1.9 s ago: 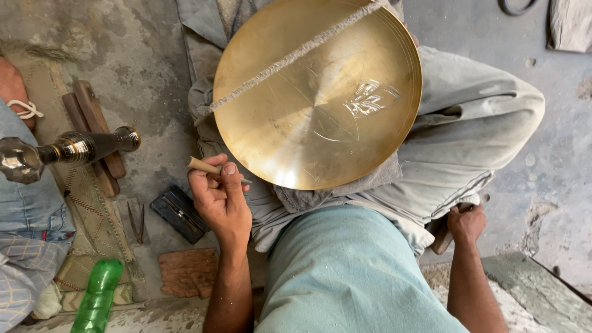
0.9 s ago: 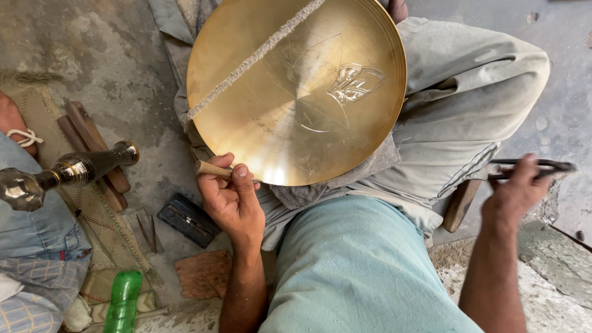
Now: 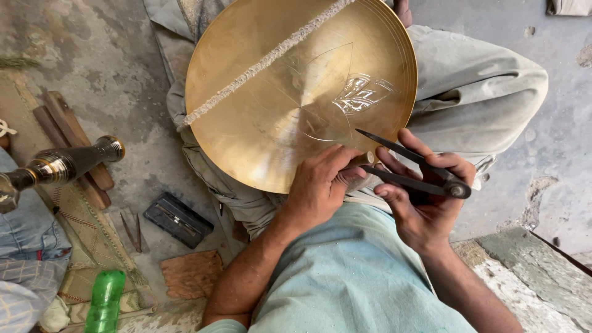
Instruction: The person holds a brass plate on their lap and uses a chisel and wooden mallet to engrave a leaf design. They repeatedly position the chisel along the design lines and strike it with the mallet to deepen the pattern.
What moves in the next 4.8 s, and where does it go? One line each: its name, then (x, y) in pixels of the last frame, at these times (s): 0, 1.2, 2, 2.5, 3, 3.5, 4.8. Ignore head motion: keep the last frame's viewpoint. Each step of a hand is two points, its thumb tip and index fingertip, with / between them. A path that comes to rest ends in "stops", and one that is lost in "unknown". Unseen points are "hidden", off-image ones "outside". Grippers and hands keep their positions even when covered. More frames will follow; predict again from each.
small engraving chisel: (357, 161) (341, 136) (372, 167) (342, 148) (342, 149) (344, 150) (198, 183)
large black metal divider compass: (416, 168) (405, 160) (407, 163) (402, 170) (401, 168) (404, 164) (410, 179)
left hand: (361, 167)/(361, 152) (355, 148)/(336, 122) (362, 171)/(369, 141) (356, 152)/(337, 122) (355, 151)/(337, 123) (356, 152)/(338, 123) (229, 156)/(209, 153)
right hand: (389, 186)/(433, 161) (377, 165)/(418, 154) (380, 171)/(413, 158) (375, 179)/(414, 167) (371, 176)/(410, 164) (375, 173)/(414, 161) (382, 190)/(428, 175)

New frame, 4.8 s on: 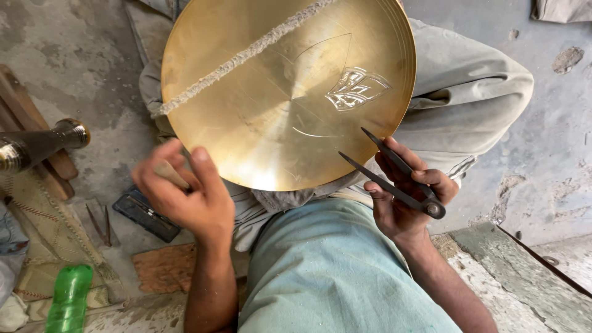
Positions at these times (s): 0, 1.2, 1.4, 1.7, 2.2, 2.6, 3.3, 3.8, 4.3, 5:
round brass plate: (289, 81) (303, 77) stops
small engraving chisel: (174, 178) (197, 176) (289, 174) (308, 154) (311, 153) stops
large black metal divider compass: (396, 178) (379, 178) (380, 177) (399, 154) (415, 157) (410, 159) stops
left hand: (209, 148)/(186, 144) (216, 155)/(200, 147) (296, 162)/(288, 151) (310, 154)/(306, 136) (312, 152)/(308, 135) (314, 153)/(309, 136) (314, 153)/(308, 135) stops
right hand: (368, 187)/(414, 174) (352, 187)/(392, 177) (351, 187)/(392, 175) (370, 162)/(414, 152) (383, 157)/(431, 153) (379, 157)/(421, 154) stops

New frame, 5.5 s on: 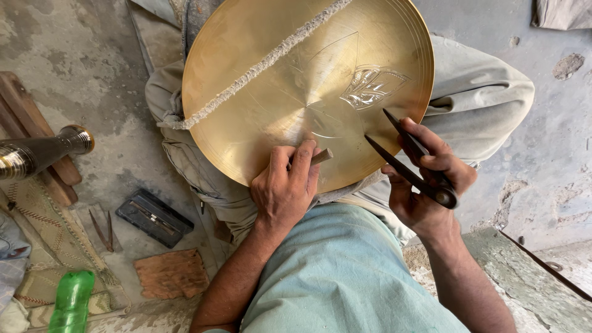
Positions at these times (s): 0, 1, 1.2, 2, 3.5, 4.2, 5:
small engraving chisel: (315, 158) (312, 157) (312, 157) (312, 159) (307, 153) (259, 157) (278, 134)
large black metal divider compass: (414, 162) (388, 184) (383, 186) (379, 187) (392, 184) hidden hidden
left hand: (318, 158)/(312, 141) (314, 152)/(307, 136) (313, 153)/(306, 137) (313, 154)/(306, 139) (309, 155)/(300, 136) (286, 159)/(271, 147) (303, 141)/(287, 130)
right hand: (381, 170)/(428, 161) (356, 189)/(397, 179) (353, 192)/(393, 183) (351, 189)/(392, 184) (369, 189)/(411, 183) (441, 182)/(463, 176) (494, 135)/(512, 141)

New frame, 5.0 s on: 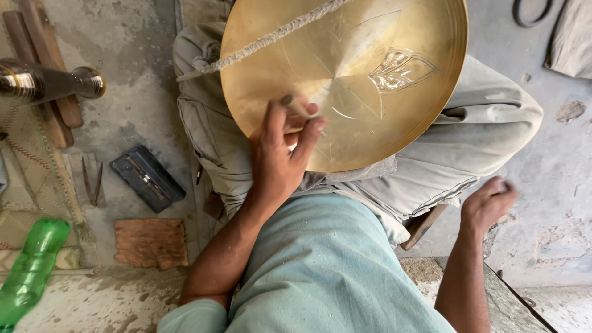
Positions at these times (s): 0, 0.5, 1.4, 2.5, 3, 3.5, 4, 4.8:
small engraving chisel: (300, 109) (341, 92) (344, 92) (347, 97) (346, 102) (349, 104) (359, 100) (376, 114)
wooden block mallet: (424, 225) (461, 213) (502, 54) (497, 48) (488, 49) (481, 58) (521, 54) (561, 91)
left hand: (322, 121)/(309, 108) (359, 106)/(347, 79) (360, 104)/(346, 87) (364, 108)/(350, 87) (365, 111)/(353, 86) (368, 115)/(355, 91) (371, 118)/(356, 104) (381, 133)/(379, 107)
right hand: (496, 163)/(511, 173) (455, 196)/(464, 200) (519, 81)/(514, 29) (524, 66)/(503, 30) (515, 69)/(497, 31) (514, 75)/(504, 23) (519, 94)/(525, 50) (506, 143)/(529, 104)

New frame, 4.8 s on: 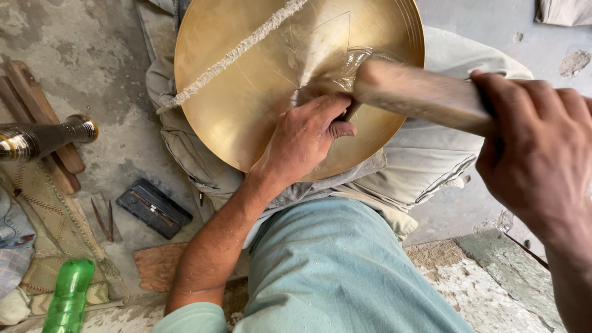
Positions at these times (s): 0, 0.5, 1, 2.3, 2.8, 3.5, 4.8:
small engraving chisel: (350, 110) (343, 105) (290, 111) (326, 115) (349, 117) (358, 119) (355, 129)
wooden block mallet: (439, 99) (462, 113) (532, 81) (413, 92) (427, 113) (438, 112) (417, 134)
left hand: (358, 128)/(352, 103) (345, 121)/(342, 98) (310, 120)/(292, 91) (343, 129)/(330, 100) (353, 134)/(348, 108) (357, 140)/(357, 113) (350, 149)/(354, 122)
right hand: (487, 118)/(502, 74) (494, 140)/(507, 101) (507, 131)/(531, 83) (479, 92)/(462, 47) (479, 142)/(482, 98) (468, 168)/(487, 131) (449, 193)/(465, 139)

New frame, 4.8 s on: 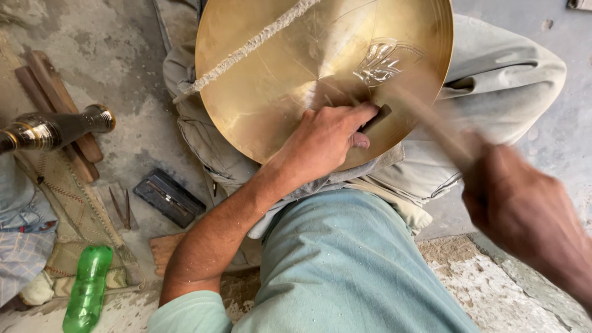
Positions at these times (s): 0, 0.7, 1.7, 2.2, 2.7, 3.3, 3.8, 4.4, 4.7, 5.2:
small engraving chisel: (375, 118) (275, 102) (310, 88) (308, 87) (309, 85) (307, 90) (302, 97) (287, 105) (283, 111) (279, 116)
wooden block mallet: (439, 125) (492, 124) (451, 69) (406, 65) (404, 53) (390, 49) (403, 39) (351, 60) (328, 32) (340, 63)
left hand: (369, 139)/(374, 112) (298, 109)/(289, 95) (323, 107)/(309, 69) (320, 105)/(308, 68) (321, 104)/(306, 68) (321, 107)/(306, 74) (315, 109)/(298, 83) (306, 112)/(287, 103) (302, 116)/(283, 112) (302, 118)/(283, 126)
right hand: (471, 186)/(491, 130) (475, 181)/(509, 128) (484, 107)/(503, 63) (450, 90)/(476, 34) (450, 87)/(474, 25) (450, 79)/(451, 25) (441, 77)/(439, 13) (408, 58)/(394, 5) (402, 58)/(388, 29) (376, 52)/(357, 19)

